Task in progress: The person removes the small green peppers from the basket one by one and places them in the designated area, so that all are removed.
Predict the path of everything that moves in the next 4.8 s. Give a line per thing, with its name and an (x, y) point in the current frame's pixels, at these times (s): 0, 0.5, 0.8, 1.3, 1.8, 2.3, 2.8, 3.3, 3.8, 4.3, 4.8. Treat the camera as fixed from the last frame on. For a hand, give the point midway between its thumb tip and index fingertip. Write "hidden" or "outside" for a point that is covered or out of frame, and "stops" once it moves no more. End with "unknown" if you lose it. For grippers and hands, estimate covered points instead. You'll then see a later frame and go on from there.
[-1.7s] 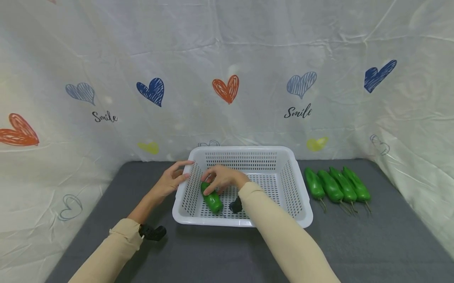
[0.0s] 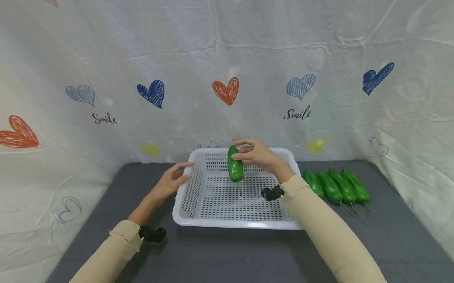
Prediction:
small green pepper: (236, 164) (250, 158) (266, 157) (294, 158) (319, 164) (340, 172) (360, 179) (368, 181) (374, 183) (374, 186) (371, 187)
right hand: (231, 151) (247, 144) (263, 143) (292, 143) (317, 149) (341, 158) (360, 166) (365, 167) (371, 169) (370, 172) (367, 174)

